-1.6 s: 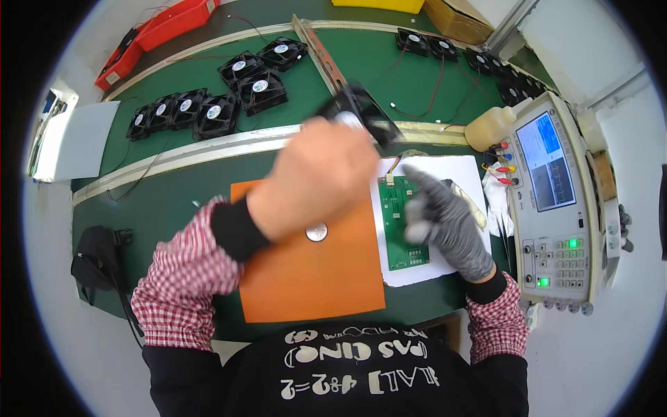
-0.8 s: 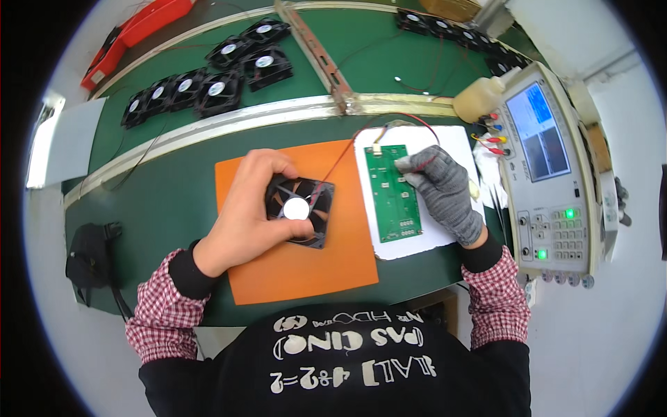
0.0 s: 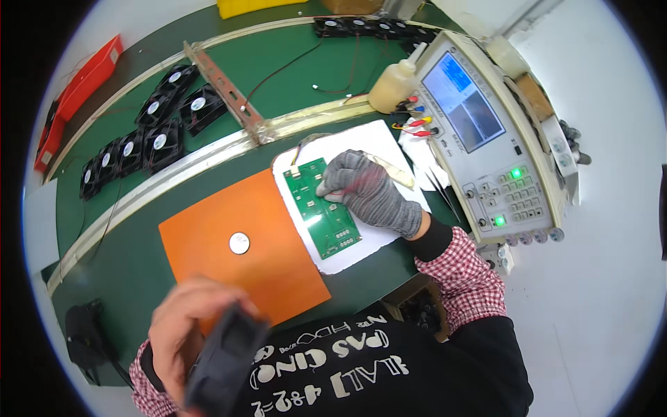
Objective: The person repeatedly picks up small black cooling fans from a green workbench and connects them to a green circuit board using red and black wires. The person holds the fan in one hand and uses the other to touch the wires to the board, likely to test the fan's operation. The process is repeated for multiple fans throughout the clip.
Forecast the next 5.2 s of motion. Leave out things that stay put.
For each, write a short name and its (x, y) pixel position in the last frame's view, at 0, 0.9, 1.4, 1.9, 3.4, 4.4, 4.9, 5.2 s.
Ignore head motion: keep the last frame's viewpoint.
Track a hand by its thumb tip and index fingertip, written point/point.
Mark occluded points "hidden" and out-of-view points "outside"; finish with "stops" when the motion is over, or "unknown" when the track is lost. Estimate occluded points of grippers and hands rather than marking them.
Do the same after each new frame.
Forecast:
black cooling fan: (227, 360) (296, 48) stops
black cooling fan: (201, 107) (204, 111) (52, 198) (242, 251) (272, 50) stops
black cooling fan: (163, 144) (163, 144) (163, 144) (163, 144) (221, 146) (238, 252) stops
left hand: (266, 400)/(220, 284) (208, 124)/(209, 80) (64, 192)/(47, 193) (251, 260)/(237, 213) (216, 164)/(222, 116) (259, 278)/(239, 206) stops
right hand: (328, 200)/(324, 194) (337, 185)/(338, 162) (357, 315)/(345, 309) (336, 191)/(324, 181) (341, 182)/(339, 157) (336, 195)/(322, 185) (339, 205)/(322, 196) (340, 198)/(325, 190)

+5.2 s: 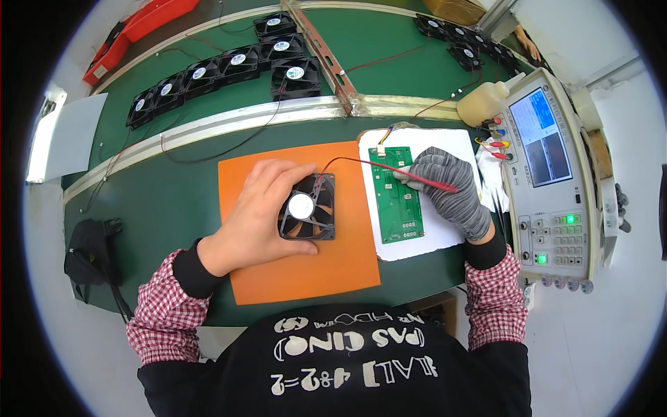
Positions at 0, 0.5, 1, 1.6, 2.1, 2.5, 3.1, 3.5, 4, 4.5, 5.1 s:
black cooling fan: (306, 206) (307, 206) (311, 353) (361, 163) (458, 25) stops
black cooling fan: (296, 77) (296, 77) (296, 77) (296, 77) (375, 170) (199, 122) (337, 216) (302, 295) (404, 71) (442, 22) (442, 22)
black cooling fan: (282, 49) (282, 49) (282, 49) (282, 49) (282, 49) (282, 49) (282, 49) (282, 49) (282, 49) (289, 101) (307, 207)
left hand: (308, 249)/(315, 169) (306, 248)/(314, 168) (298, 365)/(276, 243) (344, 190)/(342, 97) (355, 211)/(362, 202) (194, 96)/(194, 94) (321, 267)/(328, 184) (277, 326)/(336, 264) (359, 105)/(361, 38) (364, 246)/(414, 225) (281, 211)/(317, 195)
right hand: (411, 189)/(400, 176) (408, 188)/(391, 166) (402, 187)/(403, 179) (404, 185)/(406, 177) (375, 260)/(362, 215) (409, 231)/(402, 219) (399, 185)/(394, 175) (399, 188)/(398, 181) (408, 181)/(408, 171) (404, 204)/(408, 162) (400, 184)/(402, 178)

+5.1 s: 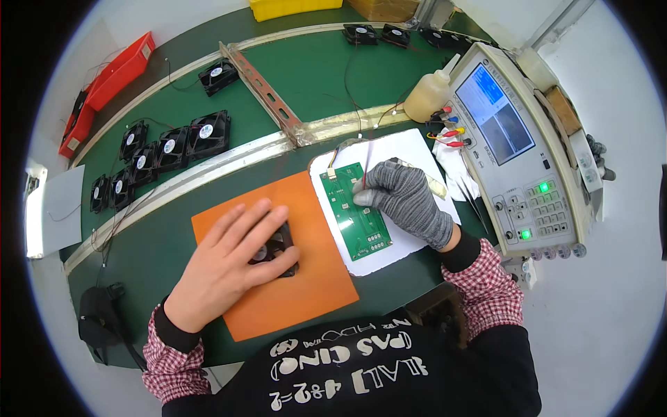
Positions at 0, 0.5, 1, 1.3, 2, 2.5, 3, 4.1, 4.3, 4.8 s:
black cooling fan: (268, 248) (275, 252) (160, 358) (226, 305) (390, 35) stops
black cooling fan: (208, 134) (208, 134) (208, 134) (208, 134) (331, 299) (271, 252) (279, 251) (293, 381) (208, 383) (316, 89)
black cooling fan: (172, 149) (172, 149) (172, 149) (172, 149) (172, 149) (172, 149) (172, 149) (172, 149) (172, 149) (203, 190)
left hand: (251, 254)/(275, 234) (289, 280)/(273, 216) (108, 323)/(229, 330) (193, 351)/(235, 240) (326, 322)/(357, 314) (260, 262)/(289, 249) (297, 284)/(279, 212) outside/(244, 339) (100, 307)/(247, 347) (279, 150)/(262, 79)
right hand: (358, 201)/(360, 194) (357, 205)/(362, 197) (356, 208)/(360, 199) (354, 209)/(360, 198) (353, 252)/(324, 228) (364, 195)/(361, 188) (359, 205)/(354, 199) (352, 209)/(361, 199) (352, 209)/(360, 199) (364, 193)/(371, 184)

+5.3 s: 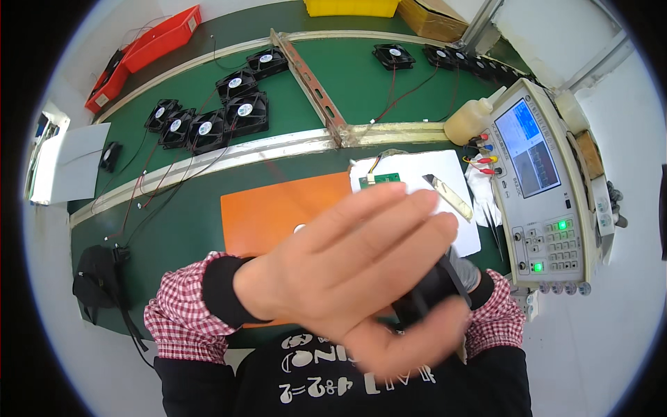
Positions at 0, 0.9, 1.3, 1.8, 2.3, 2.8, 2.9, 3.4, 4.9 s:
black cooling fan: (427, 292) (310, 239) (276, 366) (321, 274) (389, 50) stops
black cooling fan: (247, 113) (247, 113) (247, 113) (247, 113) (278, 108) (107, 156) (159, 143) (318, 246) (409, 73)
black cooling fan: (177, 128) (177, 128) (177, 128) (177, 128) (177, 128) (177, 128) (177, 128) (177, 128) (159, 107)
left hand: (395, 255)/(390, 236) (318, 279)/(314, 205) (310, 365)/(281, 274) (327, 314)/(319, 237) (281, 131)/(280, 82) (110, 163)/(86, 145) (130, 128)/(135, 117) (321, 276)/(313, 209) (179, 114)/(173, 131)
right hand: (385, 262)/(375, 211) (396, 209)/(393, 203) (389, 211)/(388, 206) (389, 214)/(390, 209) (397, 201)/(402, 176) (401, 352)/(392, 345) (404, 313)/(399, 303) (396, 215)/(385, 203) (384, 298)/(363, 292)

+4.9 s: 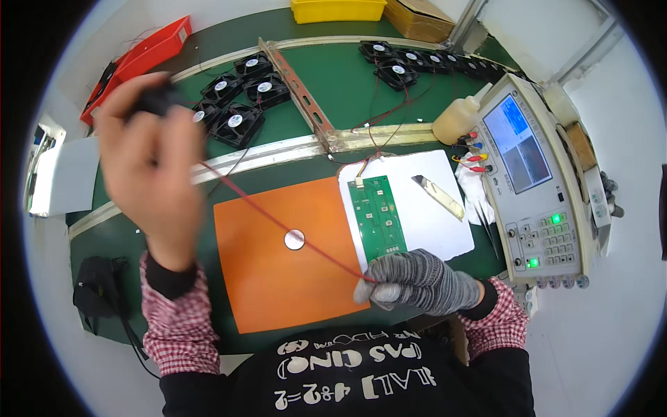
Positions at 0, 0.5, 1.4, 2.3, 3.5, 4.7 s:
black cooling fan: (156, 109) (314, 247) (204, 313) (349, 49) stops
black cooling fan: (237, 125) (237, 125) (237, 125) (346, 270) (304, 347) (368, 77)
black cooling fan: (267, 91) (267, 91) (267, 91) (267, 91) (267, 91) (335, 146)
left hand: (174, 114)/(168, 132) (308, 262)/(304, 212) (259, 385)/(278, 266) (288, 259)/(289, 264) (306, 358)/(300, 275) (325, 183)/(322, 115)
right hand: (376, 296)/(355, 291) (389, 208)/(386, 198) (385, 214)/(382, 207) (374, 248)/(360, 223) (374, 218)/(383, 208) (369, 254)/(362, 214)

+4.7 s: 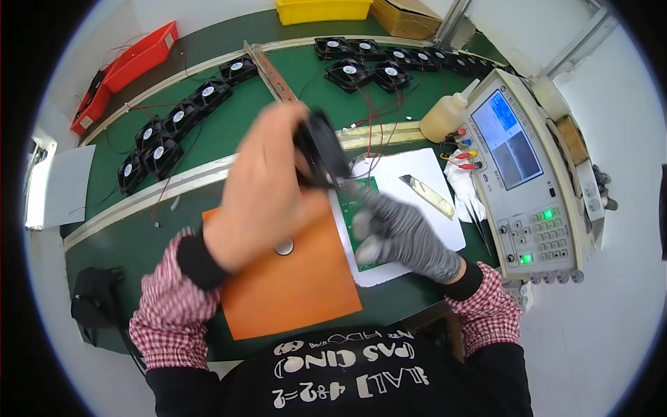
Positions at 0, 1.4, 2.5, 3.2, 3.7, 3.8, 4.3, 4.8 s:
black cooling fan: (318, 149) (290, 243) (267, 333) (394, 83) (398, 80) stops
black cooling fan: (239, 69) (239, 69) (239, 69) (239, 69) (245, 87) (254, 114) (278, 232) (188, 177)
left hand: (310, 186)/(305, 118) (302, 278)/(296, 206) (264, 389)/(276, 265) (356, 93)/(363, 70) (251, 108)/(246, 93) (252, 150)/(248, 127) (297, 261)/(289, 202) (200, 210)/(207, 185)
right hand: (357, 256)/(349, 216) (375, 210)/(370, 200) (378, 217)/(374, 208) (406, 195)/(401, 197) (335, 88)/(356, 64) (350, 92)/(369, 74) (331, 140)/(315, 127) (392, 204)/(386, 192)

